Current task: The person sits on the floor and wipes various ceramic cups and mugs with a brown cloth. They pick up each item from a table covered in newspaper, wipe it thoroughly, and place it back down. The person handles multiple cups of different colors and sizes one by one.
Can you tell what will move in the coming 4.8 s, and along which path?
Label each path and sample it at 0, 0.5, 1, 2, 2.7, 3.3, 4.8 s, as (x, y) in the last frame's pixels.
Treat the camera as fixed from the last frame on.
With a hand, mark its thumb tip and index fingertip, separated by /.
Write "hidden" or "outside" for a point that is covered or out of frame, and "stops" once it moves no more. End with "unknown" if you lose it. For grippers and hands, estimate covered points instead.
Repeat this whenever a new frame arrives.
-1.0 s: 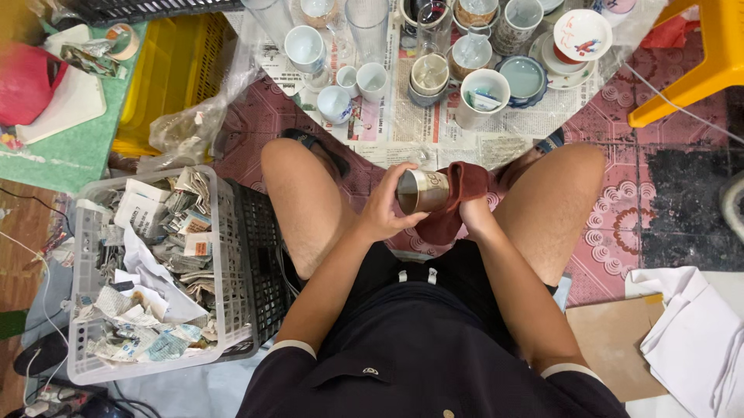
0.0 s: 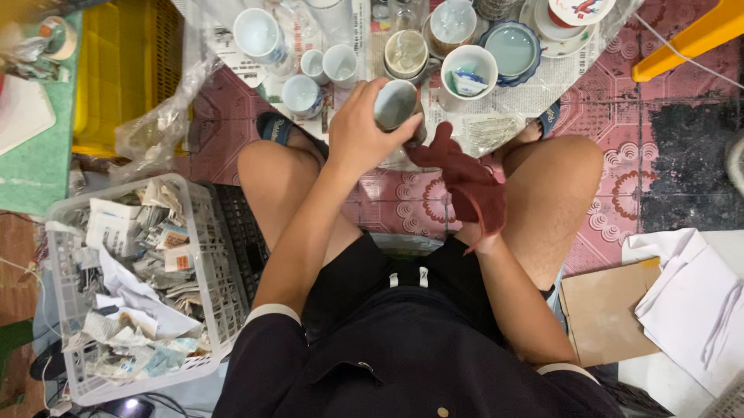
brown and cream ceramic cup: (398, 107) (415, 99) stops
reddish-brown cloth: (467, 186) (448, 186) (429, 188) (412, 205) (423, 227) (424, 216) (417, 223)
blue and white floral teacup: (302, 96) (302, 96) (302, 96) (340, 177) (394, 213) (392, 199) (395, 201)
small clear glass: hidden hidden (376, 111) hidden (387, 166) stops
left hand: (414, 121)/(386, 85) (428, 125)/(408, 74) (395, 114)/(373, 88) (346, 146)/(347, 154) (384, 200)/(383, 183) (375, 188)/(394, 177) (379, 200)/(381, 206)
right hand: (475, 180)/(456, 165) (443, 195)/(423, 185) (429, 201)/(414, 179) (394, 228)/(395, 189) (384, 251)/(396, 192) (383, 238)/(385, 221) (380, 242)/(390, 210)

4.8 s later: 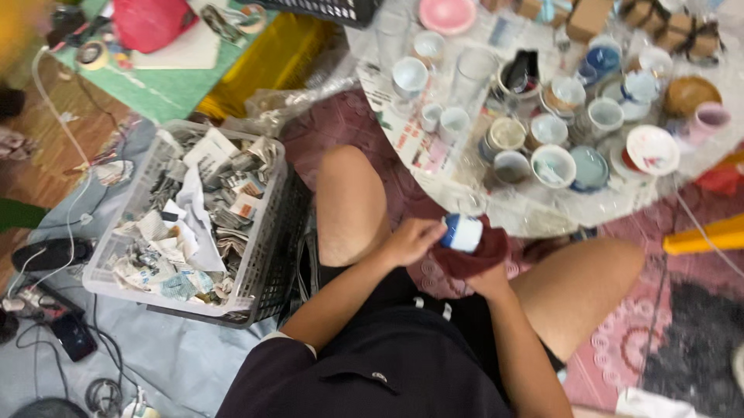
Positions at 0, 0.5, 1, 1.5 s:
left hand: (446, 228)/(440, 239) (452, 240)/(455, 231) (458, 242)/(460, 217) (454, 237)/(459, 223)
right hand: (440, 256)/(459, 235) (462, 244)/(466, 229) (478, 233)/(473, 232) (459, 248)/(463, 231)

